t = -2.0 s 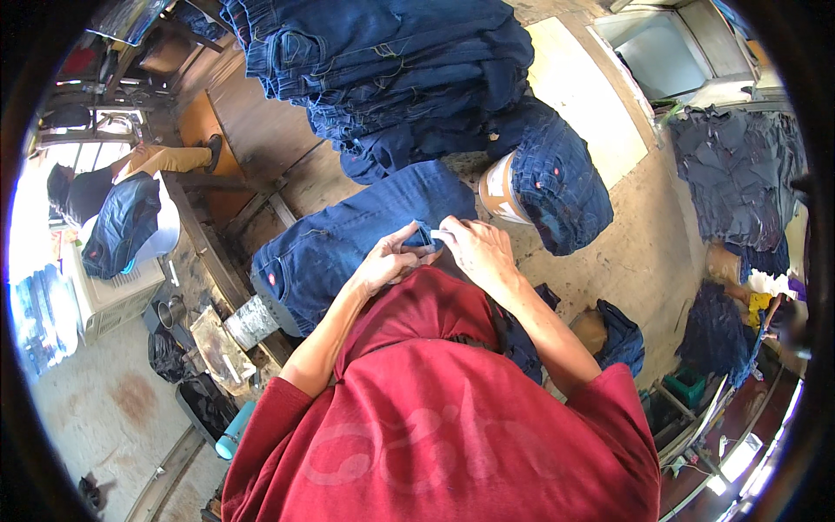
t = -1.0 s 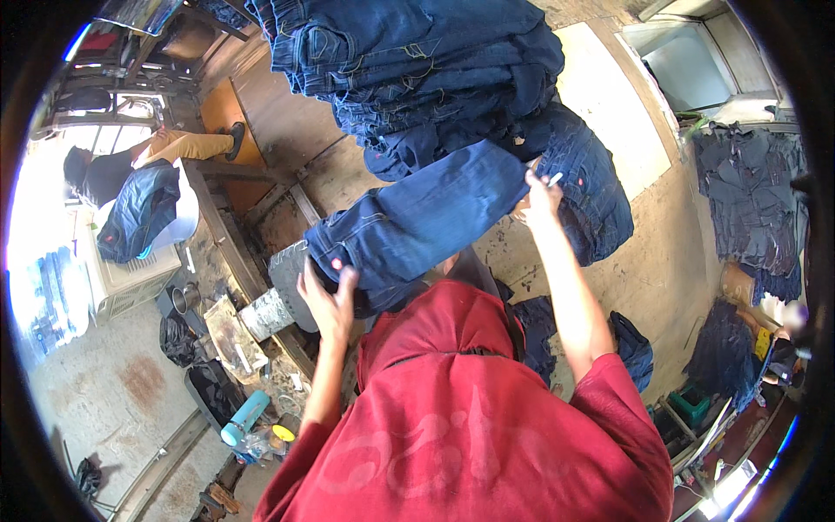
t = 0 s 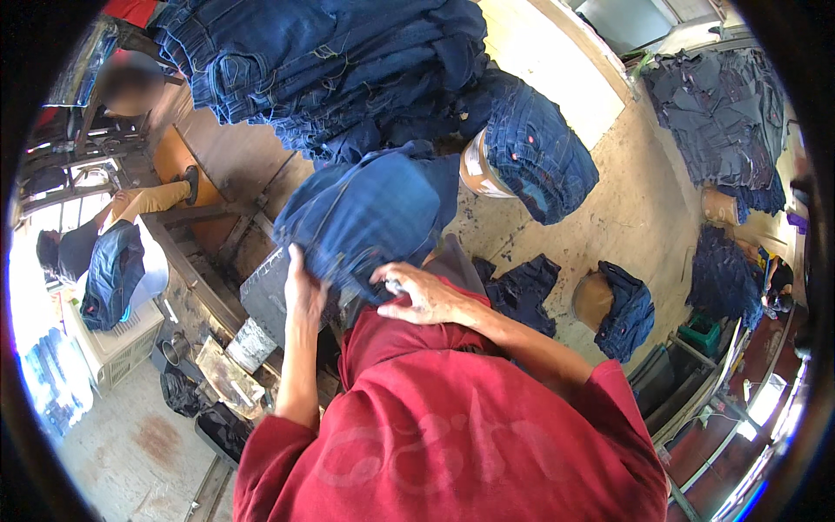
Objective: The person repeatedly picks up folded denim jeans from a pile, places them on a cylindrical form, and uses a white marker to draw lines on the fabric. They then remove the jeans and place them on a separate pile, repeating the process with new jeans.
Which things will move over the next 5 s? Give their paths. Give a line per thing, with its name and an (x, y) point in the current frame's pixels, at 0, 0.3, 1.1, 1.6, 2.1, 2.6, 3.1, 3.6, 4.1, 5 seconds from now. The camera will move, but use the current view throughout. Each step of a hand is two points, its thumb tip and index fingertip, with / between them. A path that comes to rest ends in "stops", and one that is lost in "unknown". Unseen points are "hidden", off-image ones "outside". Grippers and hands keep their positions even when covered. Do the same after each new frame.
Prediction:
blue denim jeans: (368, 215) (358, 225) (327, 257) (329, 254) (327, 253) (330, 257) stops
white marker: (393, 286) (464, 236) (389, 251) (344, 260) (319, 251) (333, 271) (333, 265) (336, 266) (336, 266) (334, 257)
left hand: (288, 243)/(313, 230) (351, 296)/(351, 268) (254, 305)/(234, 301) (310, 249)/(296, 248) (313, 237)/(297, 245) (314, 236)/(301, 243) (314, 234)/(304, 240) stops
right hand: (383, 304)/(385, 285) (438, 244)/(441, 250) (506, 170)/(499, 188) (349, 268)/(344, 254) (323, 256)/(319, 250) (335, 273)/(329, 266) (337, 269)/(334, 267) (343, 270)/(337, 267) (339, 267)/(335, 265) (339, 263)/(337, 263)

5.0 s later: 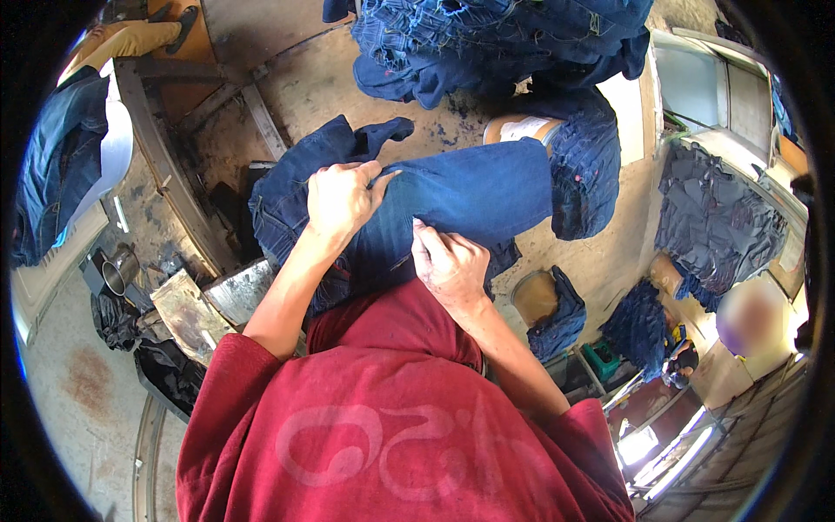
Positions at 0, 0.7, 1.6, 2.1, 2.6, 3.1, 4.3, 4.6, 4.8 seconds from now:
blue denim jeans: (399, 209) (395, 212) (419, 214) (409, 215) (409, 219) (372, 215) (385, 211) stops
white marker: (416, 223) (448, 268) (481, 222) (483, 217) (497, 224) (406, 253) (447, 252) stops
left hand: (395, 177)/(375, 174) (357, 306)/(377, 284) (499, 158)/(444, 151) (505, 145)/(450, 136) (437, 158)/(402, 144) (344, 272)/(335, 268) (404, 267)/(402, 265) (387, 278)/(391, 276) (408, 274)/(406, 274)
right hand: (420, 232)/(421, 234) (442, 270)/(444, 264) (481, 233)/(485, 223) (486, 227)/(488, 218) (493, 229)/(498, 223) (395, 255)/(403, 242) (418, 258)/(422, 259) stops

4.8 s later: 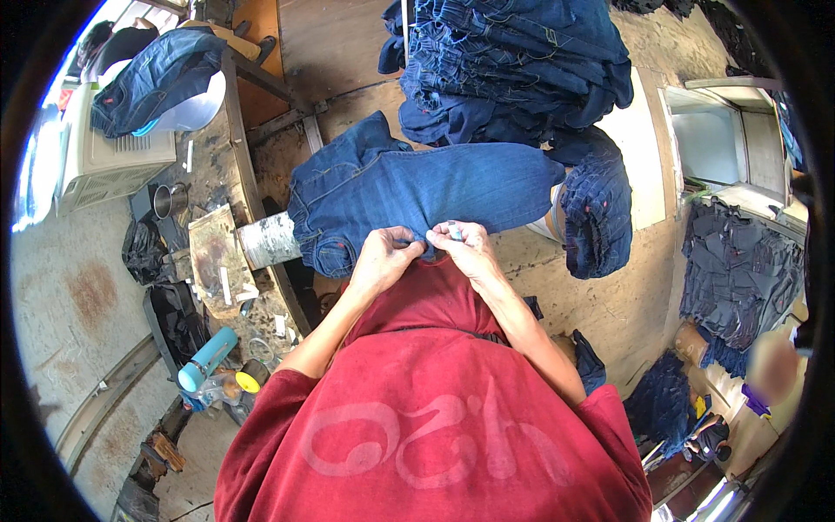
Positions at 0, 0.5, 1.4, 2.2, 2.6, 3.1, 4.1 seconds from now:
blue denim jeans: (407, 193) (405, 193) (416, 200) (456, 187) (526, 184) (755, 137) (705, 106)
white marker: (454, 232) (453, 233) (523, 216) (619, 207) (655, 225) (776, 294) (609, 233)
left hand: (417, 244)/(415, 249) (412, 248)/(415, 247) (320, 191)/(309, 193) (346, 170)/(333, 168) (428, 138)/(424, 140) unknown
right hand: (426, 234)/(431, 236) (433, 230)/(439, 231) (521, 217)/(519, 229) (606, 188)/(608, 200) (648, 201)/(646, 214) (783, 277)/(779, 271) (601, 241)/(610, 238)

